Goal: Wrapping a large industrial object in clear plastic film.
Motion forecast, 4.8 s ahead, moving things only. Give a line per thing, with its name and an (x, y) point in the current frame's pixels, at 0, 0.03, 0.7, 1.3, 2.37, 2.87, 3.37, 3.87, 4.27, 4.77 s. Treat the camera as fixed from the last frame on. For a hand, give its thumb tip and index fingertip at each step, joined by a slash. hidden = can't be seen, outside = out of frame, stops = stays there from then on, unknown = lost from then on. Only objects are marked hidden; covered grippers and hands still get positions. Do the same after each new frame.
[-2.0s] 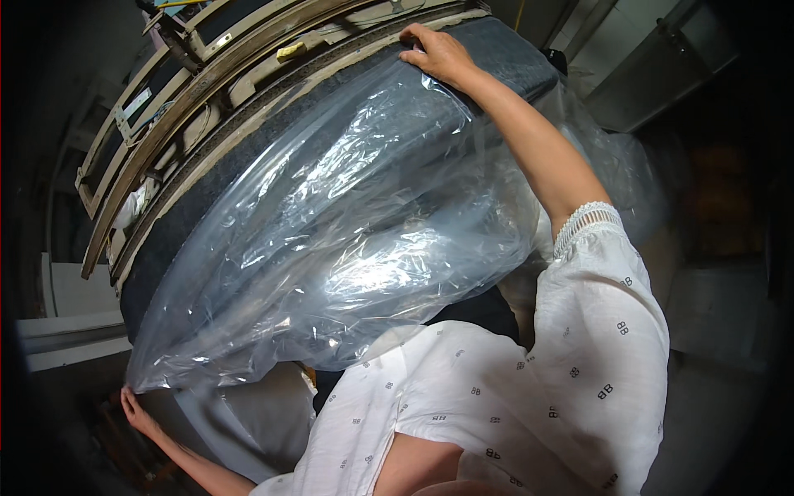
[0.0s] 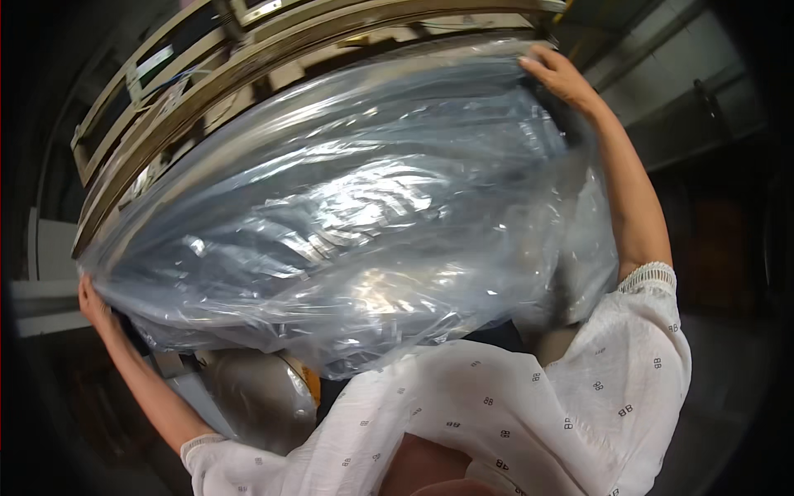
large clear plastic film: (347, 217) (354, 216) (453, 257) (496, 229) (293, 289) (267, 301) (397, 346) (481, 273) (418, 233) (391, 240)
left hand: (90, 266)/(92, 262) (84, 280)/(85, 277) (390, 118)/(388, 120) (134, 217)/(135, 216) (116, 254)/(116, 255) (114, 243)/(116, 245) (111, 247)/(111, 245) (133, 222)/(131, 223) (112, 309)/(111, 308) (111, 307)/(110, 305)
right hand: (523, 61)/(530, 62) (522, 67)/(527, 70) (588, 215)/(594, 217) (680, 93)/(675, 88) (317, 90)/(321, 71) (160, 252)/(180, 255) (719, 281)/(729, 285) unknown

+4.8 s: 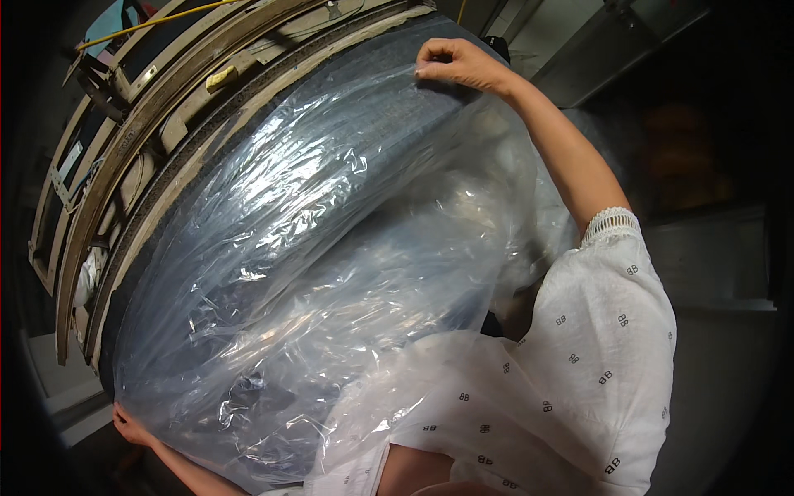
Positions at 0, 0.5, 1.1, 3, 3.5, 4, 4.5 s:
large clear plastic film: (323, 260) (317, 260) (314, 285) (299, 249) (374, 253) (401, 215) (340, 242)
left hand: (115, 406)/(113, 404) (115, 411)/(113, 409) (147, 473)/(143, 466) (74, 377)/(67, 375) (278, 140)/(274, 143) (114, 375)/(123, 385) (130, 411)/(134, 410)
right hand: (421, 73)/(427, 68) (404, 42)/(389, 35) (355, 55)/(356, 48) (403, 56)/(416, 63) (527, 182)/(536, 179) outside (430, 45)/(431, 21)

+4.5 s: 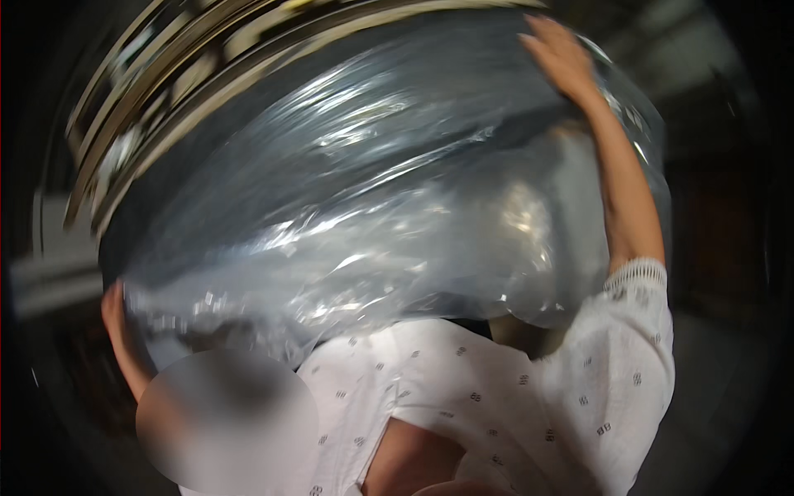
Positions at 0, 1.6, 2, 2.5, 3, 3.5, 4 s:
large clear plastic film: (372, 198) (338, 246) (345, 201) (343, 209) (335, 204) (349, 196) (322, 201)
left hand: (118, 285)/(123, 285) (107, 224)/(108, 218) (103, 277)/(104, 275) (106, 276)/(106, 272) (106, 278)/(106, 273) (93, 307)/(92, 302) (92, 312)/(95, 306)
right hand: (530, 42)/(538, 20) (740, 170)/(732, 153) (575, 132)/(566, 131) (563, 120)/(564, 133) (478, 63)/(481, 37) (499, 37)/(513, 41) outside

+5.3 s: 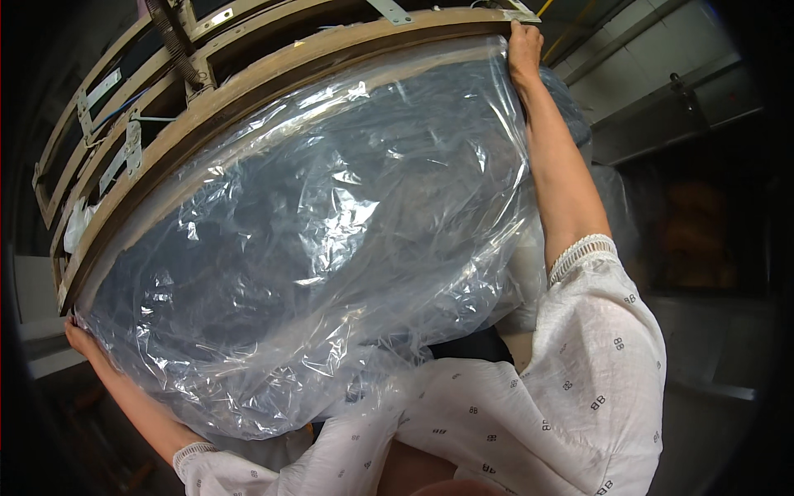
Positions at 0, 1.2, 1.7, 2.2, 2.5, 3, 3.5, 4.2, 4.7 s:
large clear plastic film: (323, 229) (398, 277) (468, 263) (502, 272) (501, 265) (481, 274) (466, 283) (396, 256) (400, 255)
left hand: (64, 317)/(69, 311) (175, 238)/(170, 214) (476, 150)/(467, 144) (513, 175)/(520, 149) (507, 182)/(514, 165) (445, 147)/(442, 138) (67, 311)/(65, 305) (88, 367)/(88, 372) (80, 367)/(82, 372)
right hand: (511, 22)/(518, 27) (463, 164)/(461, 151) (494, 194)/(499, 173) (517, 198)/(516, 176) (546, 206)/(529, 176) (531, 189)/(530, 180) (633, 189)/(628, 177) (557, 114)/(550, 95) (582, 65)/(583, 61)

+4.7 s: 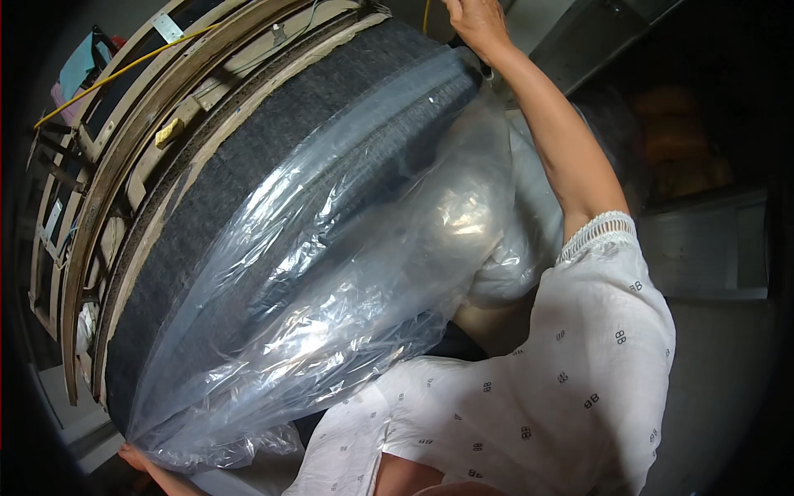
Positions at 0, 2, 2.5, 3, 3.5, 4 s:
large clear plastic film: (329, 273) (220, 421) (273, 344) (300, 362) (294, 301) (291, 289)
left hand: (117, 441)/(120, 445) (104, 411)/(109, 414) (100, 417)/(103, 417) (97, 368)/(98, 369) (116, 419)/(116, 421) (116, 424)/(116, 427)
right hand: (449, 6)/(450, 0) (292, 454)/(279, 439) (368, 308)/(353, 288) unknown

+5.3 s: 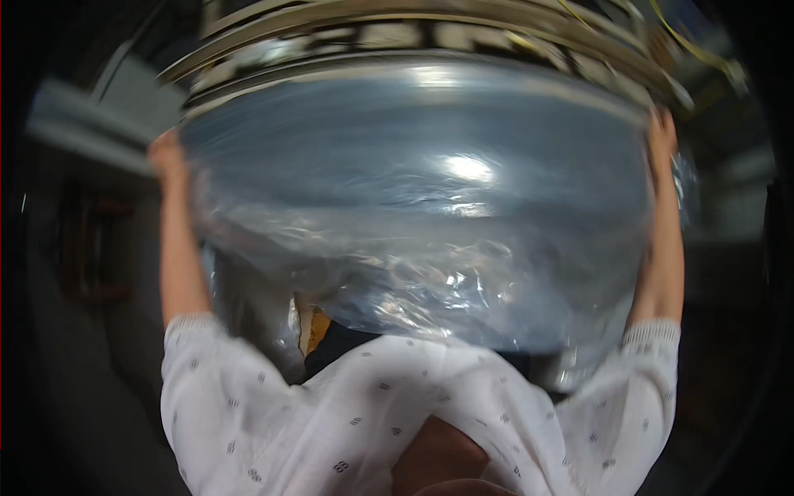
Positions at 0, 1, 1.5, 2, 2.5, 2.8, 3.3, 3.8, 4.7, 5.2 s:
large clear plastic film: (422, 205) (402, 185) (420, 207) (485, 248) (525, 242) (542, 207) (510, 223) (491, 238) (442, 183) (451, 177)
left hand: (165, 142)/(163, 142) (172, 118)/(182, 118) (143, 133)/(147, 130) (222, 89)/(224, 78) (392, 98)/(386, 81) (393, 90)/(386, 89) (253, 163)/(252, 166) (267, 283)/(266, 277) (258, 86)/(263, 83) (263, 78)/(252, 90)
right hand: (651, 110)/(654, 106) (662, 117)/(667, 123) (680, 154)/(666, 148) (602, 300)/(612, 295) (614, 273)/(620, 262) (678, 183)/(677, 182) (617, 140)/(620, 137) (582, 121)/(590, 114) (598, 90)/(599, 91) (604, 92)/(619, 96)

